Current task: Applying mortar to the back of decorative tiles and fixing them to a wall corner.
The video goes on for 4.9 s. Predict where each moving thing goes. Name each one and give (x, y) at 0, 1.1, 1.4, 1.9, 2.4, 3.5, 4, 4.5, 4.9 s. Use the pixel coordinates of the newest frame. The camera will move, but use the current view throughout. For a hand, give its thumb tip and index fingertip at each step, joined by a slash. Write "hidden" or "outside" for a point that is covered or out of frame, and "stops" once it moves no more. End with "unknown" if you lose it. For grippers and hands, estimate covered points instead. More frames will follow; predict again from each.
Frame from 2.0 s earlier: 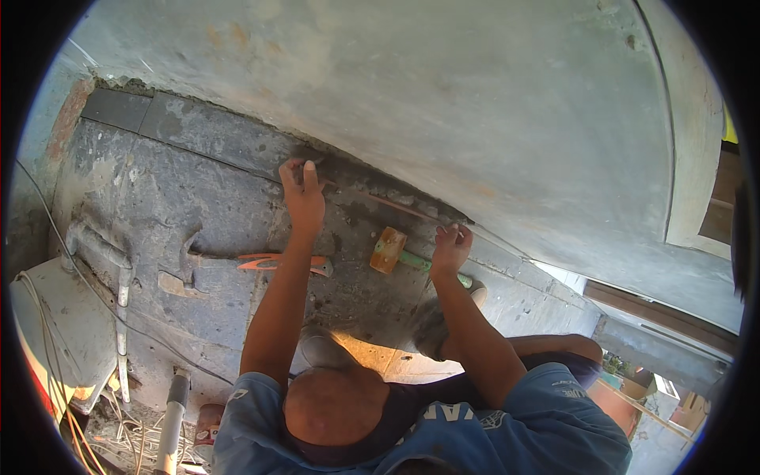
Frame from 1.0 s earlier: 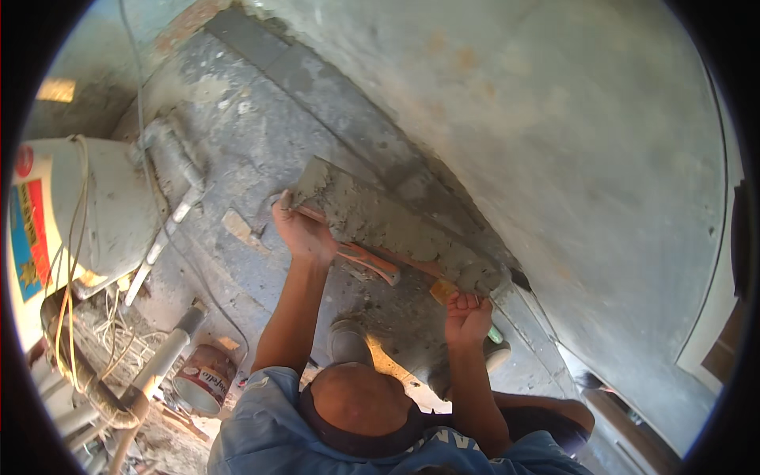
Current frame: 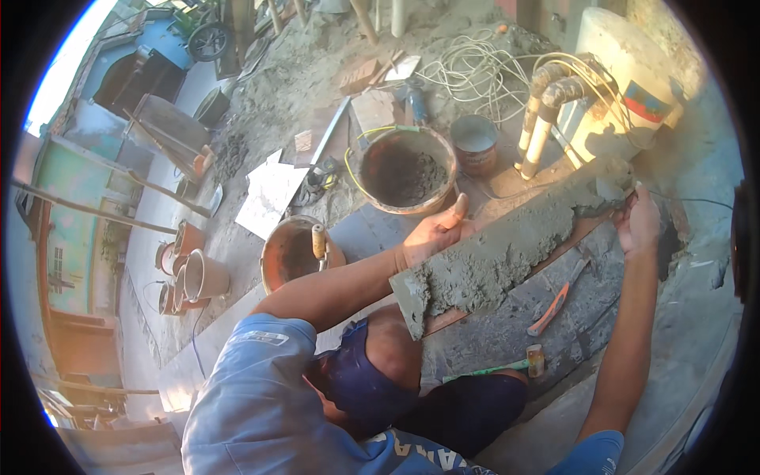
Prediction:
long mortar-coated tile: (513, 247) (210, 214) (162, 216) (198, 227) (220, 219) (233, 209) (247, 196) stops
wooden-handled trowel: (321, 252) (321, 252) (317, 250) (311, 248) (315, 212) (355, 251) (349, 221) (343, 244) (387, 159)
left hand: (464, 185)/(506, 211) (159, 193)/(163, 185) (152, 202)/(160, 185) (187, 228)/(197, 213) (209, 218)/(218, 206) (222, 207)/(228, 193) (235, 197)/(244, 184) (239, 199)/(247, 189) (239, 197)/(250, 185)
right hand: (642, 188)/(632, 182) (226, 73)/(235, 81) (228, 222)/(230, 214) (258, 226)/(263, 223) (255, 211)/(260, 203) (302, 224)/(296, 216) (287, 208)/(291, 210) (290, 218)/(301, 221) (336, 162)/(347, 157)

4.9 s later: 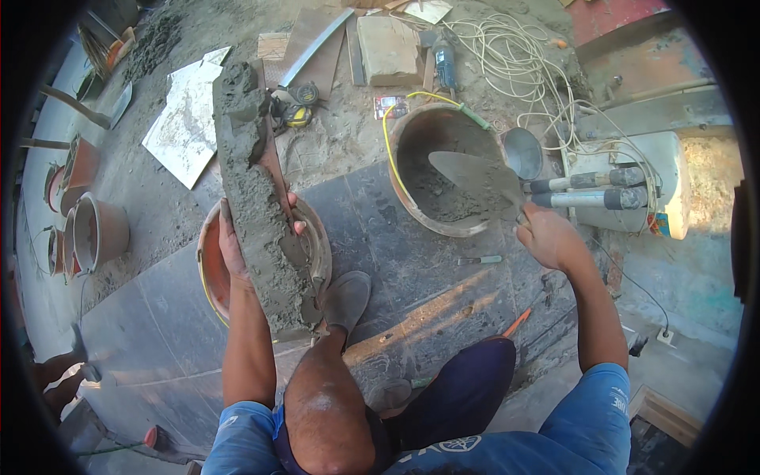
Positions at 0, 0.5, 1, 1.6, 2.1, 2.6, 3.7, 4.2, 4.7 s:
long mortar-coated tile: (262, 202) (238, 204) (171, 257) (238, 188) (267, 166) (272, 173) (259, 181) (179, 235) (151, 273)
wooden-handled trowel: (484, 182) (440, 186) (280, 260) (308, 247) stops
red-labelled metal water can: (521, 154) (521, 154) (521, 154) (526, 152) (534, 164) (545, 176) (549, 188) (555, 194) hidden
left hand: (221, 201)/(261, 174) (200, 210)/(229, 180) (141, 255)/(158, 223) (208, 199)/(235, 169) (238, 168)/(270, 142) (241, 170)/(275, 145) (224, 187)/(254, 157) (144, 239)/(173, 205) (127, 274)/(147, 238)
right hand: (513, 227)/(526, 223) (480, 216)/(485, 209) (299, 297)/(304, 280) (531, 168)/(535, 160) (538, 181)/(545, 181) (560, 203)/(570, 196) (564, 204)/(573, 198) (533, 215)/(539, 212) unknown

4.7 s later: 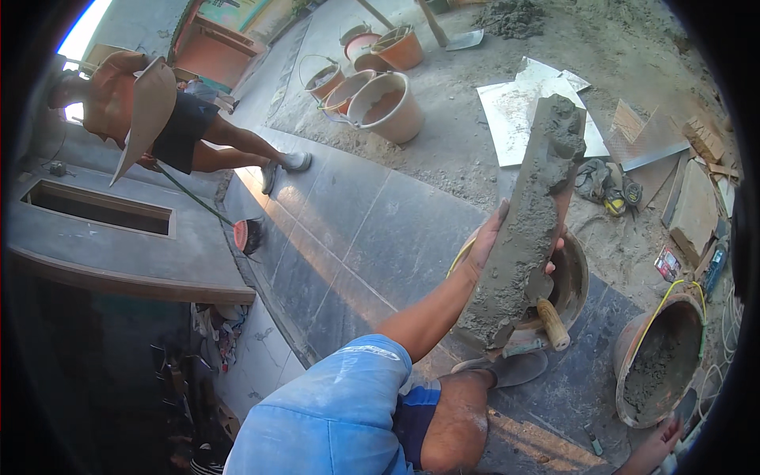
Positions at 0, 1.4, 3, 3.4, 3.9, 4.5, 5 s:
long mortar-coated tile: (525, 222) (596, 232) (639, 343) (637, 344) (641, 344) (637, 347) (635, 346)
wooden-handled trowel: (544, 305) (648, 354) (658, 403) (631, 374) (595, 396) (614, 391) (635, 386)
left hand: (503, 199)/(546, 202) (579, 211)/(605, 214) (642, 316)/(650, 336) stops

